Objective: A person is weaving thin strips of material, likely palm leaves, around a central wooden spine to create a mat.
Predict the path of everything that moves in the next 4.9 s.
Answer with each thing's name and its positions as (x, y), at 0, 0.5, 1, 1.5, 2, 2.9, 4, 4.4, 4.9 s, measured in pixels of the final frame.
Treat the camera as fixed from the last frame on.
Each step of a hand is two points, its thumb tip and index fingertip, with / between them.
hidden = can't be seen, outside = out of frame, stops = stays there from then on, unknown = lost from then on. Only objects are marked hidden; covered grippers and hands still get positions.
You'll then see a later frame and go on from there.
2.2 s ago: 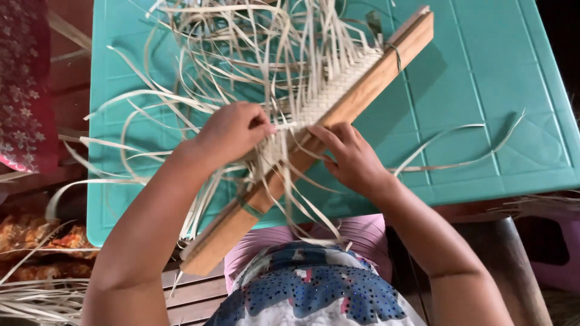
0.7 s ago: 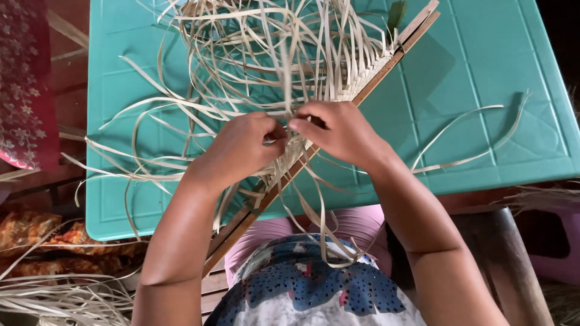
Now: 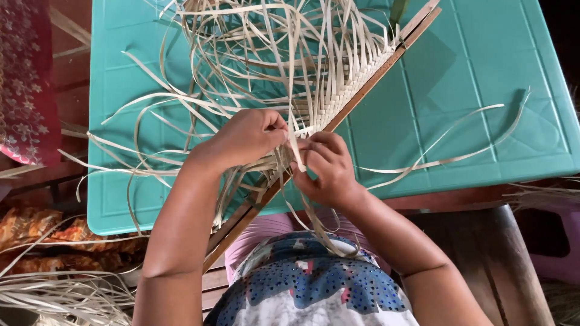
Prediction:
left hand: (284, 135)/(280, 145) (287, 134)/(280, 145) (289, 132)/(286, 143) (291, 134)/(287, 146) (289, 135)/(286, 141) (290, 131)/(285, 143) (303, 126)/(281, 141) (294, 131)/(280, 137) (300, 131)/(281, 142)
right hand: (291, 163)/(299, 165) (460, 126)/(424, 129) (351, 156)/(336, 151) (298, 158)/(300, 161) (307, 109)/(303, 120) (305, 119)/(311, 122) (311, 154)/(309, 154) (331, 67)/(319, 79) (305, 121)/(311, 123)

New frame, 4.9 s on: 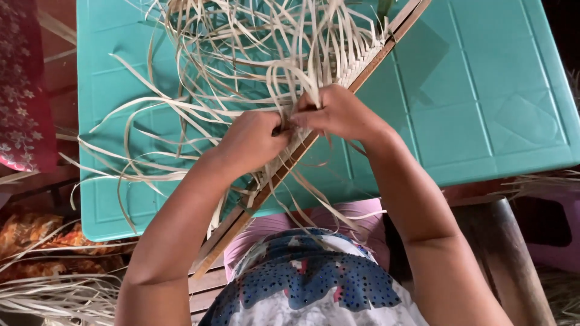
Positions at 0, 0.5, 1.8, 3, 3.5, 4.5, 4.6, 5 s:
left hand: (291, 131)/(272, 143) (293, 127)/(278, 143) (294, 128)/(274, 137) (298, 130)/(291, 141) (306, 129)/(283, 141) (200, 44)/(205, 42) (251, 103)/(246, 87) (282, 127)/(283, 105)
right hand: (295, 121)/(301, 123) (297, 155)/(301, 149) (339, 78)/(341, 87) (504, 118)/(481, 119) (540, 79)/(534, 77) (315, 137)/(315, 122) (318, 129)/(313, 116) (303, 116)/(298, 114)

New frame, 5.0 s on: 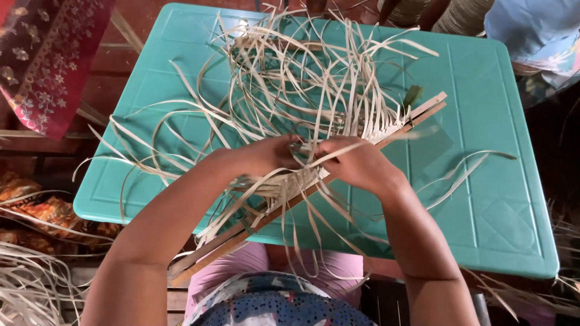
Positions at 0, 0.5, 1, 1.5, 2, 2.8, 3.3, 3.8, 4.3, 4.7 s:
left hand: (302, 164)/(306, 146) (251, 112)/(234, 104) (298, 167)/(297, 162) (302, 144)/(321, 125) (318, 174)/(310, 180) (231, 195)/(240, 194) (214, 207)/(234, 203) (130, 141)/(134, 78) (239, 245)/(247, 257) (302, 167)/(296, 167)
right hand: (322, 160)/(318, 157) (323, 159)/(319, 160) (321, 159)/(316, 161) (320, 160)/(322, 165) (325, 149)/(325, 160) (318, 125)/(316, 113) (324, 151)/(314, 158) (339, 88)/(335, 91) (314, 164)/(326, 162) (313, 141)/(323, 141)

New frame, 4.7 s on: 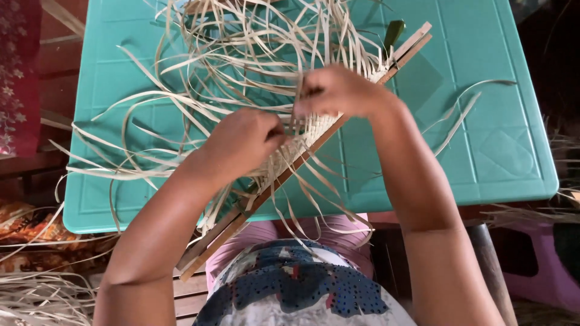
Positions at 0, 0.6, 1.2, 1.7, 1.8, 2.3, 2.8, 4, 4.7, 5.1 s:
left hand: (286, 139)/(280, 139) (284, 135)/(283, 137) (287, 141)/(284, 150) (287, 140)/(279, 150) (288, 138)/(277, 148) (288, 135)/(278, 145) (286, 143)/(276, 149) (292, 135)/(274, 145) (297, 139)/(283, 146) (297, 136)/(281, 144)
right hand: (292, 109)/(304, 105) (312, 87)/(322, 83) (300, 154)/(302, 155) (286, 168)/(287, 167) (292, 174)/(295, 173) (294, 159)/(313, 162) (318, 108)/(310, 117) (302, 164)/(308, 164) (313, 137)/(307, 140) (343, 90)/(332, 97)

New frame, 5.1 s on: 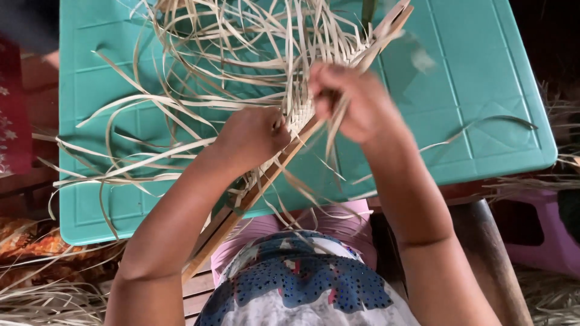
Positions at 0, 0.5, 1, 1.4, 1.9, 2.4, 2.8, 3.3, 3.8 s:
left hand: (281, 127)/(266, 137) (287, 128)/(270, 141) (286, 125)/(265, 139) (287, 119)/(266, 137) (295, 116)/(266, 134) (291, 128)/(273, 137) (295, 126)/(276, 137) (288, 122)/(278, 135) (299, 121)/(281, 132)
right hand: (319, 76)/(309, 83) (291, 112)/(294, 112) (328, 122)/(329, 122) (297, 150)/(300, 148) (302, 139)/(303, 146) (310, 76)/(302, 75) (303, 106)/(315, 113) (304, 139)/(318, 147) (423, 103)/(411, 90)

